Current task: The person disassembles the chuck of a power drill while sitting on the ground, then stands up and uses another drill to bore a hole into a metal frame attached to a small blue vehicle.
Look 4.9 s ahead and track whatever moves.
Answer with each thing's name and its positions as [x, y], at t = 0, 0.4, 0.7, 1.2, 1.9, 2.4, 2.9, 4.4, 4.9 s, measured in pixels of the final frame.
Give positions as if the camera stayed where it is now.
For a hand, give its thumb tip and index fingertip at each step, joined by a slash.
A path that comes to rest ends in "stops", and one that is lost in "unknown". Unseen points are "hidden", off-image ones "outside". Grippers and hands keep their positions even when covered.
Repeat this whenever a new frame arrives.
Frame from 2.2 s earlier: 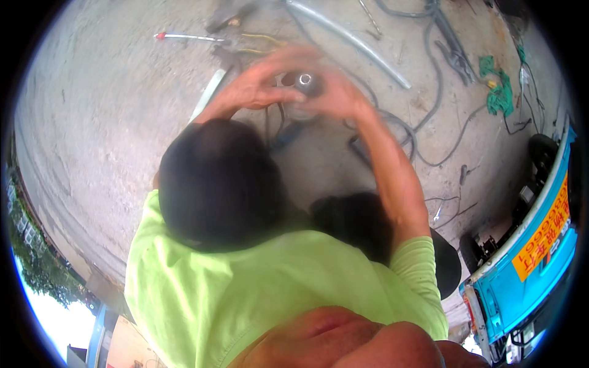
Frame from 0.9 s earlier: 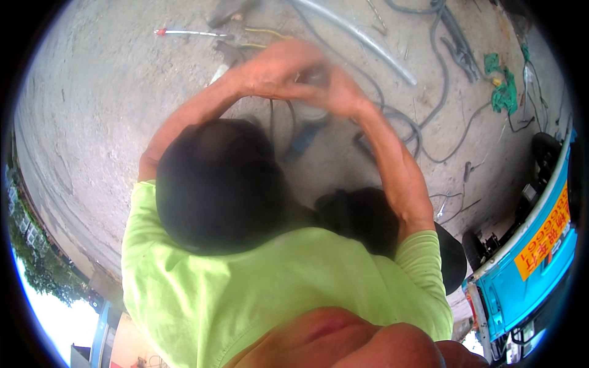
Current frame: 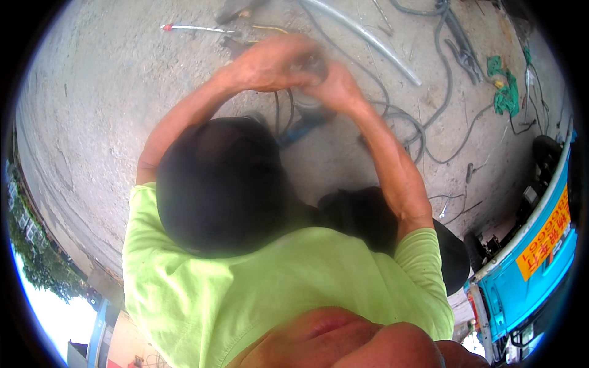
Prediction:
yellow-handled pliers: [256, 32] [256, 32] [256, 32] [256, 32] [257, 17] [287, 71] [246, 63] [268, 73] [270, 75]
left hand: [311, 79]/[316, 54] [310, 66]/[310, 51] [307, 62]/[310, 53] [299, 56]/[301, 46] [273, 26]/[267, 10] [267, 92]/[273, 54] [251, 75]/[249, 40] [249, 90]/[262, 56] [252, 92]/[261, 63]
right hand: [297, 86]/[303, 63] [297, 83]/[302, 63] [300, 83]/[304, 68] [300, 83]/[305, 66] [315, 78]/[322, 68] [310, 80]/[317, 64] [307, 80]/[312, 66] stops

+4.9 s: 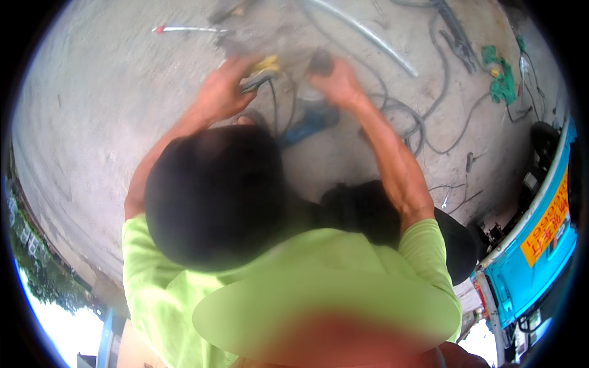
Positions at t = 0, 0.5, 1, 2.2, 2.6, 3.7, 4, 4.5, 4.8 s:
blue power drill: [314, 105] [314, 103] [295, 90] [309, 106] [316, 108] [296, 118] [289, 120] [294, 123] [296, 122]
yellow-handled pliers: [270, 67] [262, 65] hidden hidden hidden [250, 72] stops
left hand: [251, 87]/[259, 58] [258, 80]/[254, 51] [306, 55]/[289, 34] [330, 78]/[321, 64] [331, 82]/[317, 66] [319, 105]/[332, 83] [317, 93]/[321, 68] [320, 110]/[330, 88] [324, 99]/[332, 75]
right hand: [308, 74]/[311, 63] [305, 76]/[310, 64] [290, 66]/[290, 46] [305, 77]/[310, 72] [306, 83]/[311, 78] [289, 105]/[288, 82] [281, 96]/[283, 72] [287, 107]/[287, 86] [289, 101]/[291, 75]

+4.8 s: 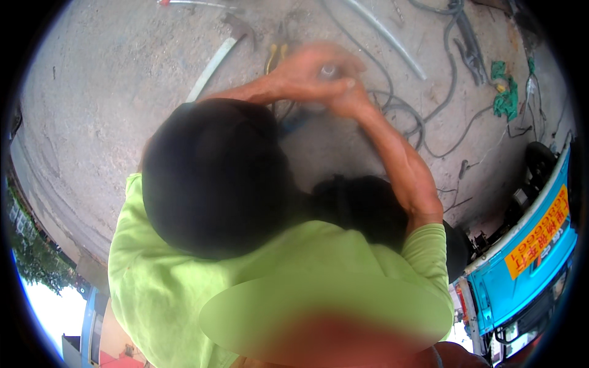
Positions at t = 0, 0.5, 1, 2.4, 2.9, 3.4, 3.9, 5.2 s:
blue power drill: [313, 108] [309, 98] [304, 90] [293, 27] [294, 27] [294, 28] [295, 31] [291, 32]
claw hammer with pale handle: [215, 63] [215, 63] [215, 63] [197, 46] outside outside [130, 9] [150, 5]
left hand: [346, 89]/[356, 67] [323, 59]/[328, 50] [306, 36]/[311, 30] [211, 54]/[219, 52] [201, 11]/[193, 11] outside [154, 8]/[155, 3] [174, 6]/[170, 4]
right hand: [309, 85]/[314, 60] [304, 78]/[305, 64] [297, 66]/[302, 46] [271, 17]/outside [270, 17]/outside [271, 19]/outside [272, 21]/outside [265, 19]/outside

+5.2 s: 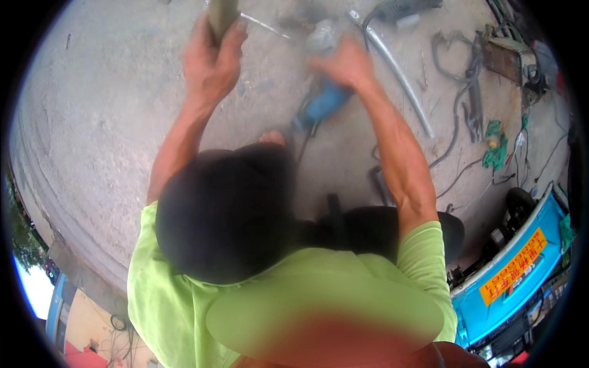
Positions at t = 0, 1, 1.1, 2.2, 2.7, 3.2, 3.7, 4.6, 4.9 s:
blue power drill: [329, 79] [331, 76] [332, 75] [336, 70] [338, 68] [335, 68] [335, 70] [331, 113] [341, 135]
claw hammer with pale handle: [223, 14] [257, 20] [271, 31] [242, 13] [236, 13] [262, 26] [259, 22] [265, 102] [279, 106]
left hand: [245, 26]/[235, 19] [260, 47]/[251, 35] [263, 53]/[254, 40] [259, 25]/[249, 20] [255, 30]/[252, 26] [267, 46]/[259, 36] [262, 44]/[252, 40] [281, 83]/[275, 60] [340, 121]/[349, 94]
right hand: [311, 61]/[344, 40] [317, 57]/[323, 45] [317, 55]/[320, 44] [340, 42]/[315, 50] [349, 42]/[316, 47] [346, 40]/[312, 45] [346, 44]/[314, 51] [335, 110]/[327, 80] [340, 135]/[337, 92]

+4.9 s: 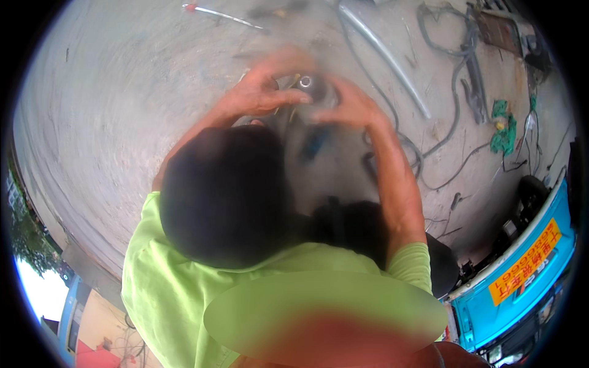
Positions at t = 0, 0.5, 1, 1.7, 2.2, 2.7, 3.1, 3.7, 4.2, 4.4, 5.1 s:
blue power drill: [315, 118] [310, 112] [311, 110] [315, 106] [315, 105] [315, 106] [323, 111] [343, 119] [340, 114] [331, 114] [322, 115]
short metal drill bit: hidden hidden hidden hidden hidden hidden [423, 65] [430, 66] [437, 83] [401, 116] hidden
left hand: [307, 101]/[317, 73] [325, 76]/[316, 53] [328, 87]/[322, 57] [325, 89]/[326, 62] [318, 75]/[311, 55] [309, 59]/[310, 51] [326, 16]/[323, 13] [410, 59]/[414, 57] [381, 45]/[385, 35] [335, 80]/[348, 68] [332, 92]/[344, 70]
right hand: [314, 118]/[312, 74] [306, 78]/[315, 60] [306, 79]/[315, 59] [306, 79]/[314, 64] [303, 77]/[312, 64] [299, 79]/[311, 63] [316, 92]/[324, 79] [328, 116]/[336, 103] [326, 112]/[335, 99] [319, 99]/[329, 81] [311, 88]/[323, 74]

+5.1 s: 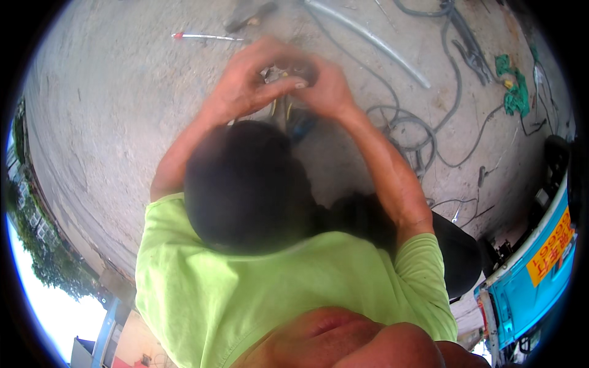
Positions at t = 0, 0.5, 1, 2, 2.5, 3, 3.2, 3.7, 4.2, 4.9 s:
blue power drill: [298, 106] [302, 104] [302, 104] [307, 108] [309, 111] [309, 117] [312, 118] [305, 110] [311, 108] [314, 97]
left hand: [296, 80]/[300, 57] [295, 80]/[302, 54] [302, 84]/[306, 58] [298, 86]/[305, 60] [303, 83]/[299, 65] [301, 74]/[287, 63] [304, 81]/[300, 65] [313, 71]/[296, 58] [321, 74]/[314, 57] [316, 69]/[303, 51]
right hand: [285, 84]/[296, 69] [289, 85]/[293, 63] [287, 84]/[293, 62] [279, 89]/[282, 67] [284, 91]/[283, 69] [282, 79]/[288, 71] [280, 87]/[285, 71] [287, 75]/[294, 61] [289, 87]/[297, 55] [401, 115]/[404, 107]

